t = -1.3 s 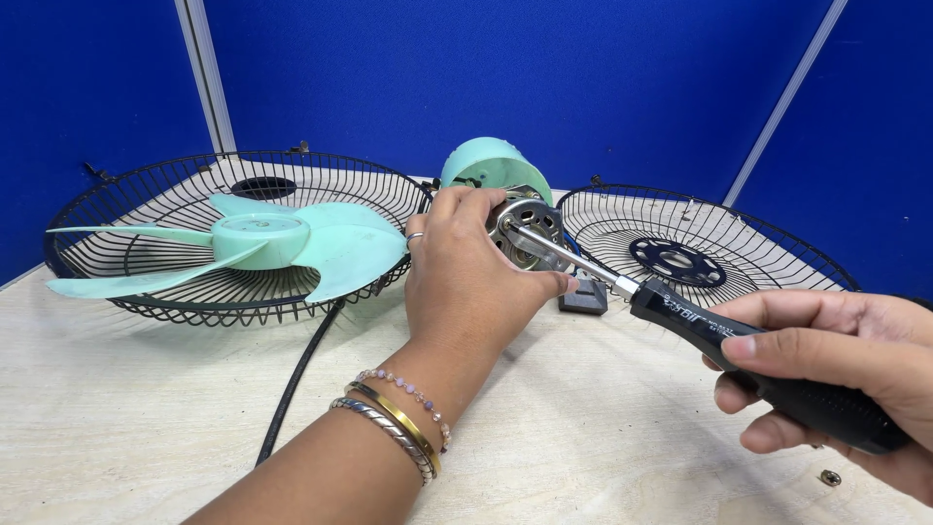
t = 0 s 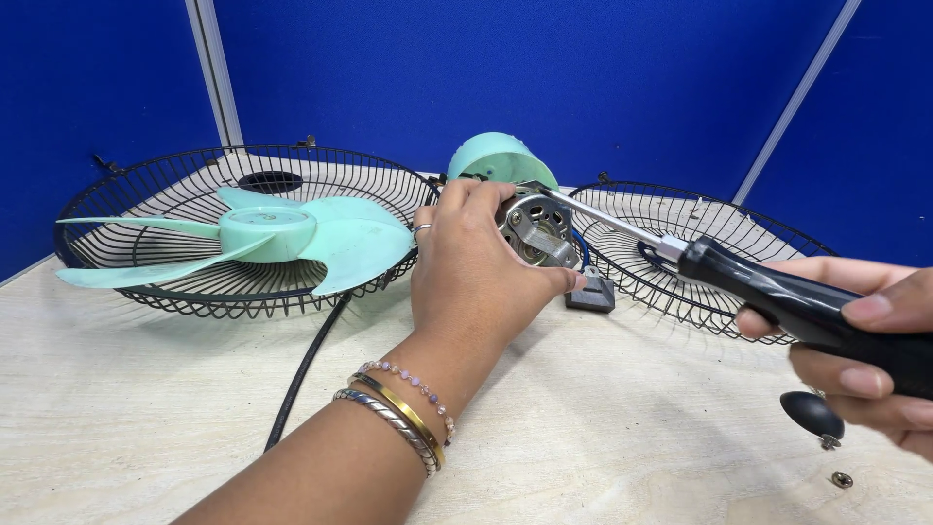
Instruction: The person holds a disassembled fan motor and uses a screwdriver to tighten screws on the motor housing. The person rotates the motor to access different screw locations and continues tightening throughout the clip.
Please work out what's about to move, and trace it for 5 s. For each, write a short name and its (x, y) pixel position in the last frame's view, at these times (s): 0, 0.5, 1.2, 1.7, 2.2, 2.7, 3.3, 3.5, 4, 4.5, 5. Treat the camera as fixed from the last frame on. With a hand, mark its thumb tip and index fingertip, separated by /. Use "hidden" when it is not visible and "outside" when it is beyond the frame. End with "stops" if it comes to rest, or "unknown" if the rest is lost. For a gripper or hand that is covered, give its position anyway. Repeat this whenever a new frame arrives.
black-handled screwdriver: (741, 277) (720, 302) (720, 302) (712, 297) (703, 289) (713, 292) (705, 311) (706, 304) (706, 283) (700, 309) (698, 313)
right hand: (834, 317)/(752, 323) (817, 338)/(756, 327) (801, 337)/(750, 330) (804, 300)/(756, 320) (783, 303)/(724, 298) (809, 292)/(734, 327) (748, 314)/(699, 324) (782, 308)/(730, 344) (778, 293)/(674, 305) (741, 334)/(732, 318) (750, 315)/(716, 318)

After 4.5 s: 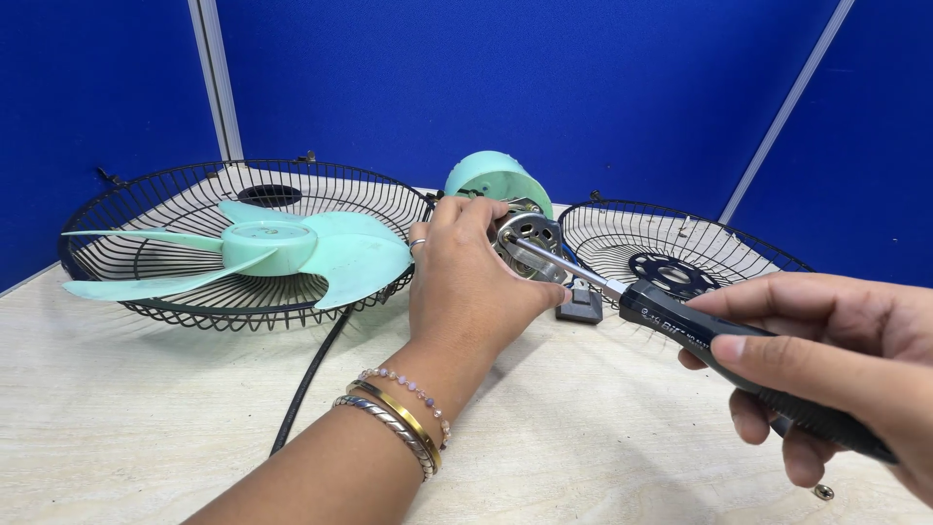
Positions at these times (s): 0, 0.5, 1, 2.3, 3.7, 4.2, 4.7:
black-handled screwdriver: (688, 328) (685, 332) (693, 322) (689, 435) stops
metal fan motor: (525, 244) (523, 244) (522, 243) (523, 248) (549, 248) (558, 244) (552, 255)
left hand: (577, 298)/(515, 218) (573, 299)/(513, 221) (575, 296)/(515, 219) (581, 298)/(471, 186) (540, 241)/(512, 197) (562, 252)/(536, 205) (542, 282)/(484, 212)
right hand: (730, 349)/(721, 333) (738, 330)/(706, 333) (774, 321)/(701, 348) (681, 383)/(687, 316) (565, 311)/(635, 203) (892, 190)/outside (835, 377)/(816, 325)

